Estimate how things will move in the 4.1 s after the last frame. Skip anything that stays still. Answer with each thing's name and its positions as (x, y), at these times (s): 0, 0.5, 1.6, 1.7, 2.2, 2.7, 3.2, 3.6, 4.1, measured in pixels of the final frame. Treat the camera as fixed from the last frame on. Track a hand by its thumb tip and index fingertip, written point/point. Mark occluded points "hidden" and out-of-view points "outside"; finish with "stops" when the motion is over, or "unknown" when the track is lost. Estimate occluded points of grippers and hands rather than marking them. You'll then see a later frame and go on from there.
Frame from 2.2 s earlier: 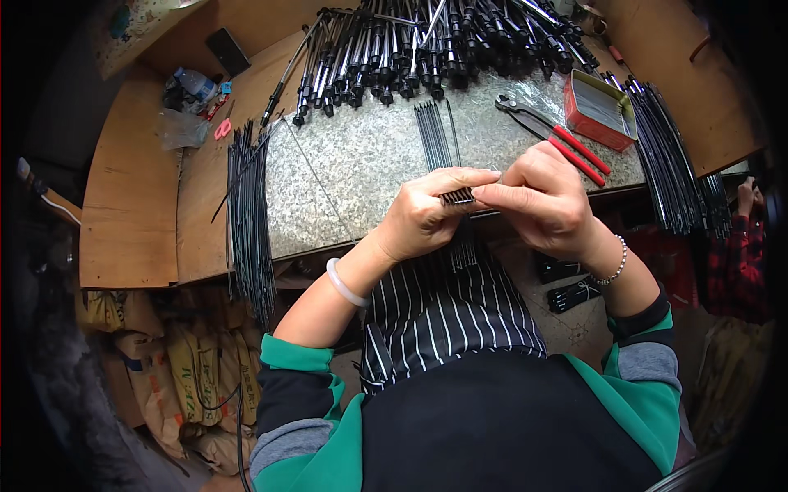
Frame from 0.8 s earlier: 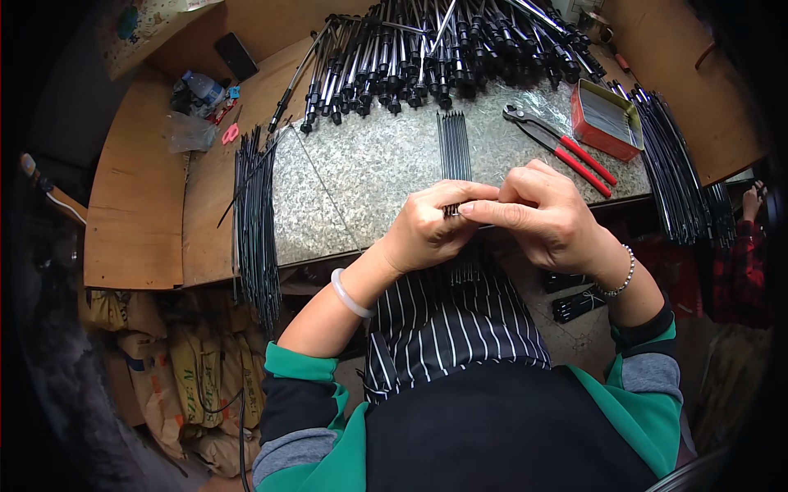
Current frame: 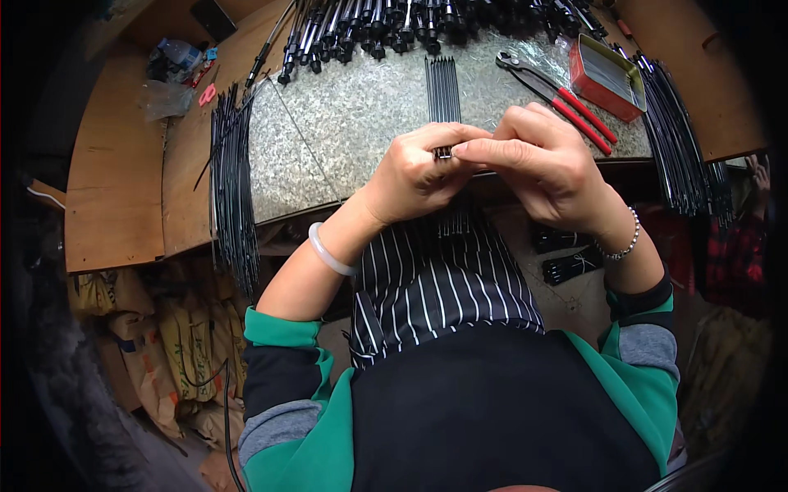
bundle of black umbrella ribs: (447, 145) (450, 147) (450, 150) (451, 151) (452, 152) (453, 152) (456, 154) (449, 168) (448, 156)
thin silver wire: (451, 155) (450, 154) hidden hidden (447, 153) (445, 154) (444, 176) (455, 228) (490, 186)
left hand: (473, 169)/(492, 155) (475, 167)/(490, 155) (476, 167)/(486, 158) (476, 167)/(486, 158) (479, 168)/(490, 159) (478, 169)/(493, 159) (470, 193)/(477, 169) (459, 179)/(471, 162) (452, 176)/(474, 155)

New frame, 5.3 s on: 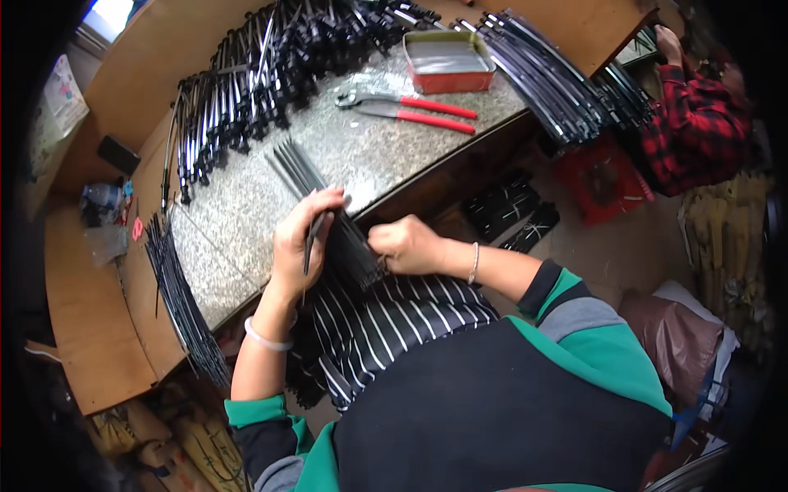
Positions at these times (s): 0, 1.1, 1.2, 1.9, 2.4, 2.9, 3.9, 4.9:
bundle of black umbrella ribs: (327, 215) (342, 199) (338, 201) (340, 204) (342, 199) (350, 197) stops
thin silver wire: hidden (342, 186) (333, 194) (296, 229) (318, 199) (357, 168) (303, 183) hidden
left hand: (334, 215)/(344, 199) (347, 192)/(353, 180) (343, 194)/(349, 184) (330, 193)/(340, 183) (338, 192)/(345, 180) (351, 181)/(349, 176) (340, 183)/(349, 177) unknown
right hand: (389, 249)/(386, 248) (445, 28)/(454, 27) (443, 33)/(443, 24) (405, 256)/(392, 253) (414, 240)/(404, 238) (402, 257)/(399, 251) (398, 261)/(384, 260) (401, 265)/(383, 257)

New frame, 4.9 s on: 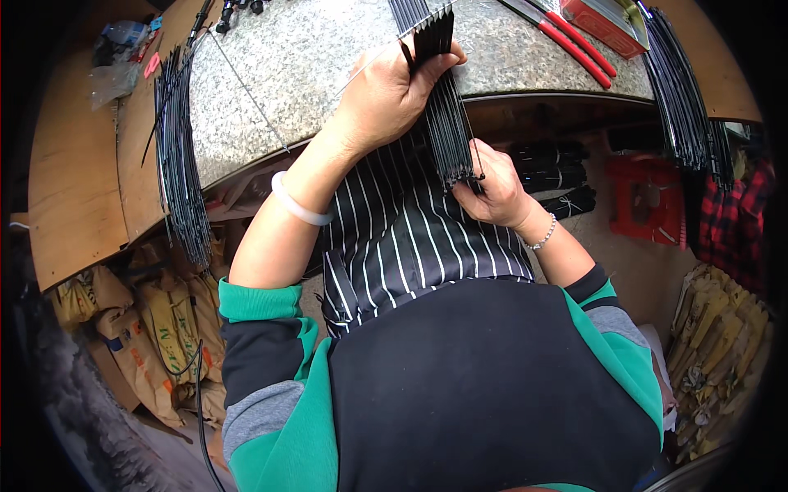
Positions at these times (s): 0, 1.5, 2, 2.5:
bundle of black umbrella ribs: (440, 86) (441, 80) (447, 88) (454, 104)
thin silver wire: hidden (404, 30) (469, 142) (510, 199)
thin silver wire: (478, 162) (493, 158) (487, 184) hidden
right hand: (460, 182)/(448, 165) (454, 157)/(454, 150) (544, 112)/(543, 99) outside

